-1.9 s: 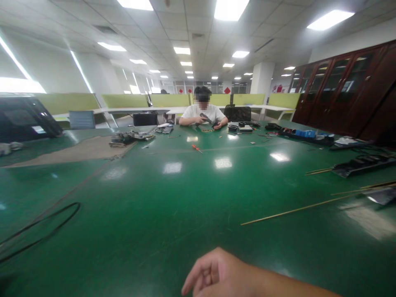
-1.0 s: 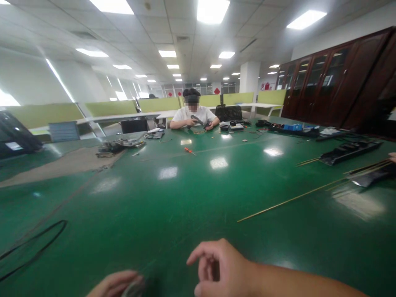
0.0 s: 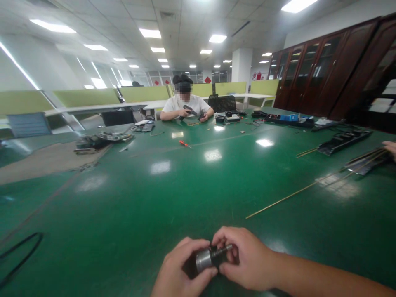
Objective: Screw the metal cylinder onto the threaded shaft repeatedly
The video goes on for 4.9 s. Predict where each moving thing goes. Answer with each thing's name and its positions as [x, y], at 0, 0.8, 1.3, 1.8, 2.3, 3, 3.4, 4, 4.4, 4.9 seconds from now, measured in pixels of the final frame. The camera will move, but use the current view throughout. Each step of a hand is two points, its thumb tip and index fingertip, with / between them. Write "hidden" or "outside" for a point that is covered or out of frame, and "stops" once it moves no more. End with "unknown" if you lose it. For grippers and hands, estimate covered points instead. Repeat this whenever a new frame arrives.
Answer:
left hand: [209, 269]/[211, 250] [213, 271]/[212, 260] [212, 271]/[212, 259] stops
right hand: [226, 273]/[214, 254] [219, 267]/[218, 262] [220, 267]/[220, 264] [223, 267]/[221, 262] [223, 267]/[222, 263] [223, 267]/[221, 263] [223, 265]/[222, 262] [223, 266]/[222, 261] [222, 264]/[222, 262] [222, 261]/[222, 259]

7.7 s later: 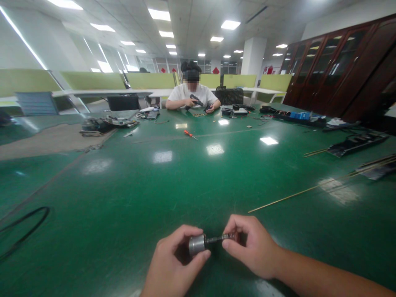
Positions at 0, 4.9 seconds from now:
dark threaded metal shaft: [223, 238] [202, 240]
right hand: [224, 243]/[227, 244] [234, 248]/[216, 227]

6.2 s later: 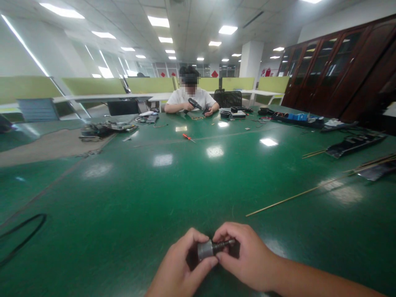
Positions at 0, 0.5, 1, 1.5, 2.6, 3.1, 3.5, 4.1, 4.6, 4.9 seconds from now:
right hand: [221, 257]/[215, 249] [220, 256]/[216, 252] [221, 255]/[218, 252] [221, 256]/[218, 253] [221, 256]/[220, 253] [221, 256]/[220, 253] [222, 256]/[221, 253] [223, 256]/[222, 255] stops

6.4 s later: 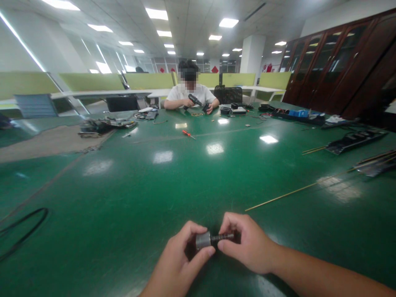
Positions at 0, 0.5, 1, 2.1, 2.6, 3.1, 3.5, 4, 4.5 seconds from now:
silver metal cylinder: [203, 240] [203, 239] [202, 239] [200, 237] [199, 237] [198, 235] [197, 235] stops
left hand: [211, 246]/[207, 241] [211, 246]/[207, 240] [210, 245]/[206, 239] [208, 242]/[204, 236] [208, 241]/[203, 235] [206, 240]/[202, 233] stops
right hand: [221, 247]/[224, 243] [221, 246]/[224, 241] [222, 244]/[225, 239] [222, 241]/[227, 235] [222, 239]/[226, 234] [222, 238]/[227, 233] [223, 235]/[228, 231] stops

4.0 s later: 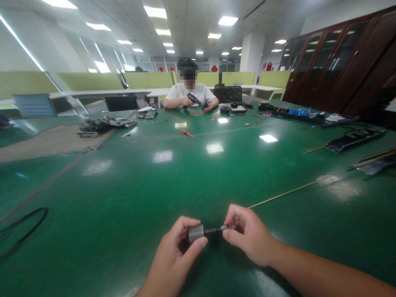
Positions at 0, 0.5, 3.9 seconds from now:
right hand: [224, 233]/[228, 230] [224, 233]/[229, 230] outside/[205, 281]

